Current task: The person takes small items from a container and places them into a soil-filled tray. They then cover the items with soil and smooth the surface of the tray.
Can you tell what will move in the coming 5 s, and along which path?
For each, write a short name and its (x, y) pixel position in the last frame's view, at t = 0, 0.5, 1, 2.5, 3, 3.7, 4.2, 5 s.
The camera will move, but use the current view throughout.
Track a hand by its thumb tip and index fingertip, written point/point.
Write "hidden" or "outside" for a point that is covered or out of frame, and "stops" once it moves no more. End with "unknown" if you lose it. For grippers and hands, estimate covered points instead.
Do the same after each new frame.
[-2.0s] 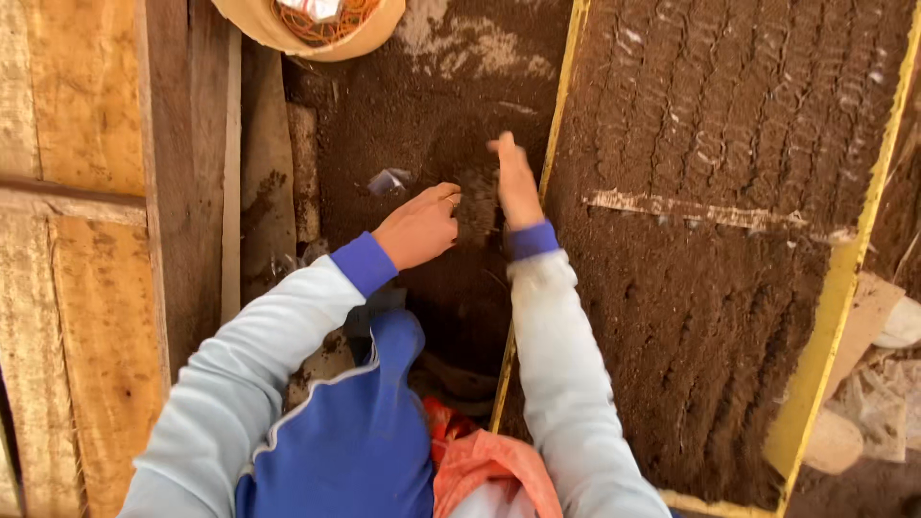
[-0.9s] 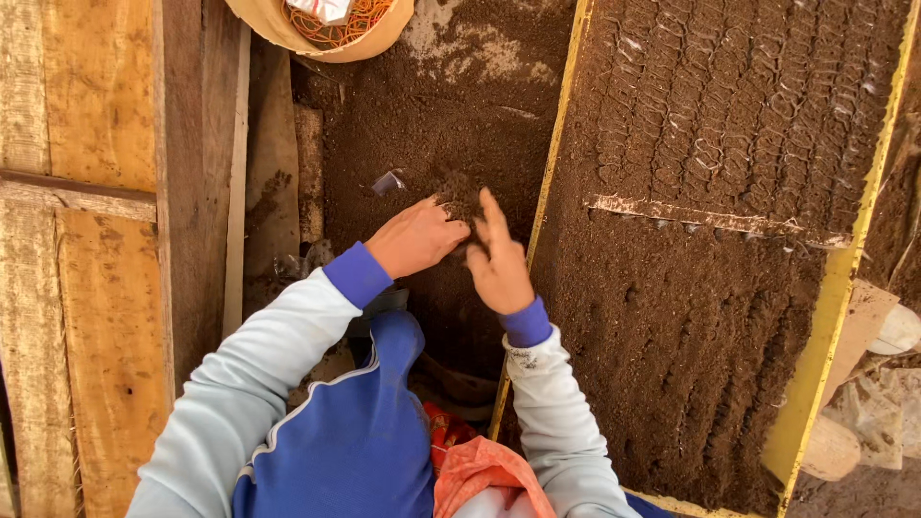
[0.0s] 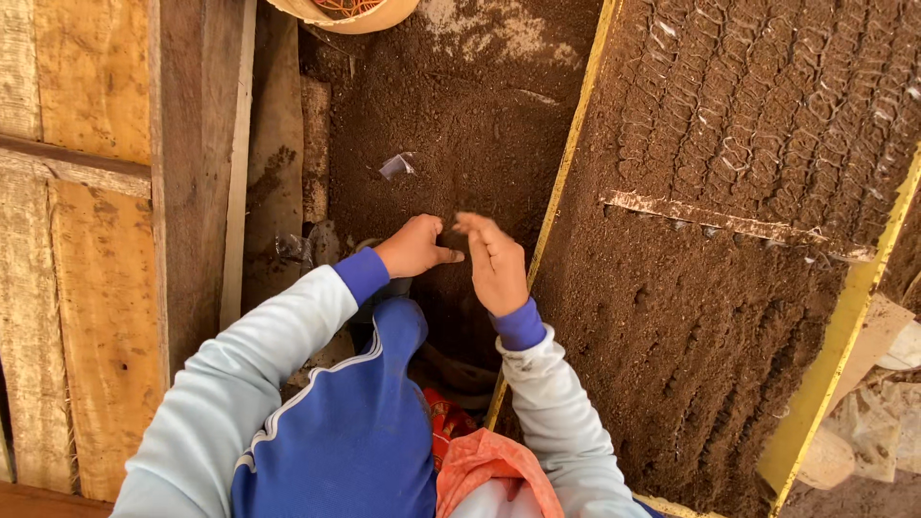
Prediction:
small clear plastic bag: (450, 240) (455, 242) (847, 425) hidden hidden hidden hidden hidden
small clear plastic bag: hidden hidden hidden (415, 161) (452, 214) hidden hidden hidden
left hand: (464, 248)/(435, 249) (469, 248)/(470, 220) (485, 257)/(496, 230) (409, 147)/(405, 149) (461, 202)/(464, 207) (468, 223)/(465, 225) stops
right hand: (483, 222)/(465, 207) (478, 241)/(475, 216) (842, 434)/(839, 411) (482, 271)/(523, 247) (502, 129)/(500, 133) (505, 114)/(478, 125) (514, 126)/(486, 139) (487, 184)/(499, 117)

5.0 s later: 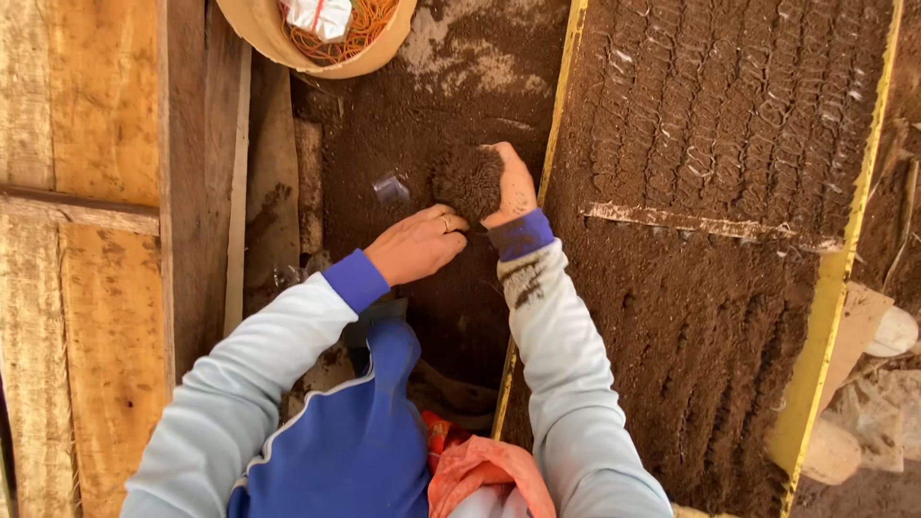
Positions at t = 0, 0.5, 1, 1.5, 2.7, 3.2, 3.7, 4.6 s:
small clear plastic bag: hidden (447, 255) (448, 248) (454, 251) (812, 432) hidden hidden hidden
small clear plastic bag: hidden hidden hidden hidden hidden hidden (407, 185) (449, 238)
left hand: (463, 244)/(457, 243) (465, 275)/(460, 257) (454, 267)/(449, 248) (458, 265)/(445, 237) (469, 257)/(476, 229) (433, 235)/(436, 216) (401, 173)/(402, 182) (433, 222)/(442, 223)
right hand: (475, 207)/(481, 145) (477, 266)/(476, 216) (468, 211)/(470, 209) (462, 205)/(468, 203) (802, 457)/(790, 436) (775, 462)/(754, 434) (735, 358)/(722, 327) (479, 246)/(514, 229)

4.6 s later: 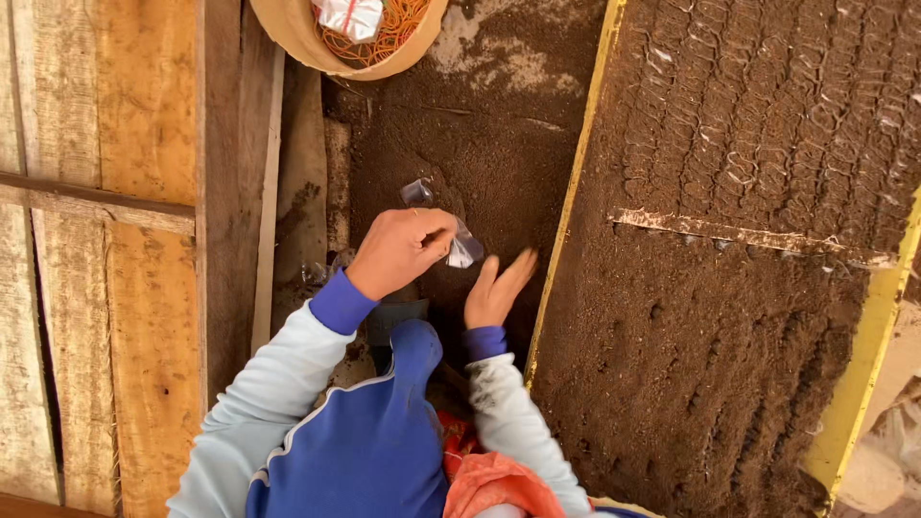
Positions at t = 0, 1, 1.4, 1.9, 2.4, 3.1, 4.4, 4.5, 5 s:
small clear plastic bag: (463, 249) (475, 260) (463, 266) (483, 248) hidden hidden (467, 257) (461, 264) (461, 263)
left hand: (448, 232)/(457, 234) (465, 257)/(464, 257) (454, 254)/(468, 252) (482, 242)/(486, 246) (477, 250)/(479, 253) (486, 264)/(482, 257) (473, 271)/(460, 269) (470, 273)/(457, 264) (473, 271)/(474, 250)
right hand: (495, 254)/(531, 238) (488, 265)/(480, 260) (530, 193)/(553, 189) (510, 150)/(492, 153) (514, 153)/(483, 165) (483, 156)/(489, 159) (481, 242)/(476, 231) (484, 255)/(474, 237) (485, 260)/(482, 232)

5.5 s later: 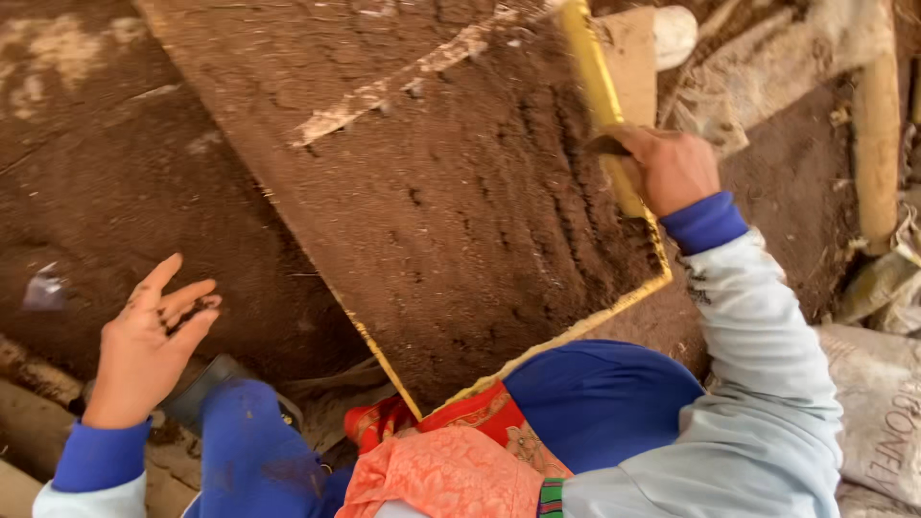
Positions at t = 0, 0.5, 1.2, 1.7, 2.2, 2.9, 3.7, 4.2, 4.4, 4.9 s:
small clear plastic bag: hidden hidden (44, 286) (24, 297) (49, 335) (91, 354) (121, 363) (94, 370) (97, 349) hidden
left hand: (210, 317)/(183, 258) (214, 320)/(206, 283) (31, 288)/(32, 294) outside (40, 351)/(33, 335) (77, 384)/(79, 378) (83, 371)/(89, 363) (71, 381)/(91, 373) (68, 363)/(85, 350) (171, 288)/(176, 287)
right hand: (604, 163)/(596, 141) (628, 212)/(613, 206) (438, 231)/(410, 216) (213, 208)/(231, 178) (86, 317)/(86, 328) (120, 337)/(132, 355) (146, 335)/(157, 356) (103, 364)/(105, 356) outside (18, 190)/(54, 188)

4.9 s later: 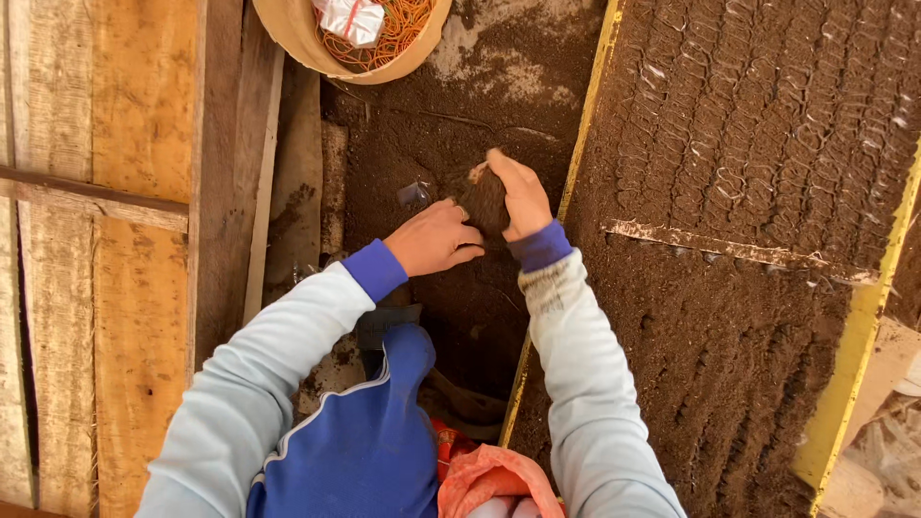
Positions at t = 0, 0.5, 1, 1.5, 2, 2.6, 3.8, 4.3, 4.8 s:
small clear plastic bag: hidden hidden hidden hidden hidden (459, 270) (714, 344) (803, 433) hidden
left hand: (482, 248)/(480, 249) (487, 248)/(478, 251) (490, 255)/(488, 259) (490, 257)/(482, 254) (474, 252)/(459, 254) (464, 282)/(466, 272) (497, 292)/(516, 270) (487, 287)/(497, 261) (443, 229)/(455, 221)
right hand: (492, 145)/(479, 147) (518, 150)/(494, 168) (479, 213)/(486, 176) (483, 149)/(495, 157) (510, 234)/(515, 201) (471, 243)/(478, 238) (708, 356)/(718, 327) (819, 468)/(801, 436) (781, 484)/(777, 464)

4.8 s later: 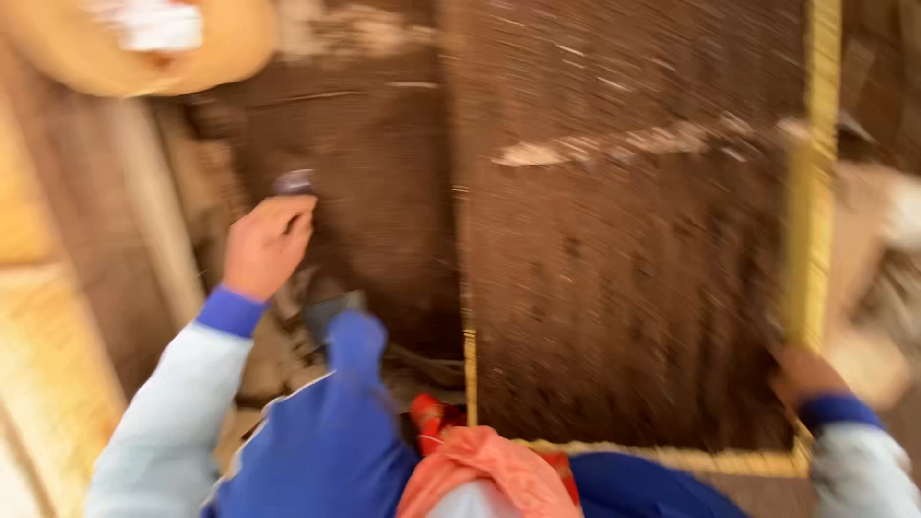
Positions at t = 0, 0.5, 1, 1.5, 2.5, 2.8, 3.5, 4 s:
small clear plastic bag: hidden (283, 183) (289, 217) (315, 217) (322, 290) (312, 299) (342, 229) hidden
left hand: (304, 221)/(313, 209) (265, 170)/(266, 169) (272, 204)/(271, 203) (309, 220)/(309, 218) (320, 275)/(328, 263) (304, 279)/(318, 276) (332, 226)/(339, 227) (359, 224)/(355, 228)
right hand: (771, 376)/(766, 357) (514, 280)/(496, 255) (317, 122)/(326, 117) (313, 225)/(311, 221) (336, 267)/(356, 300) (312, 291)/(345, 308) (304, 132)/(317, 131) (327, 113)/(324, 146)

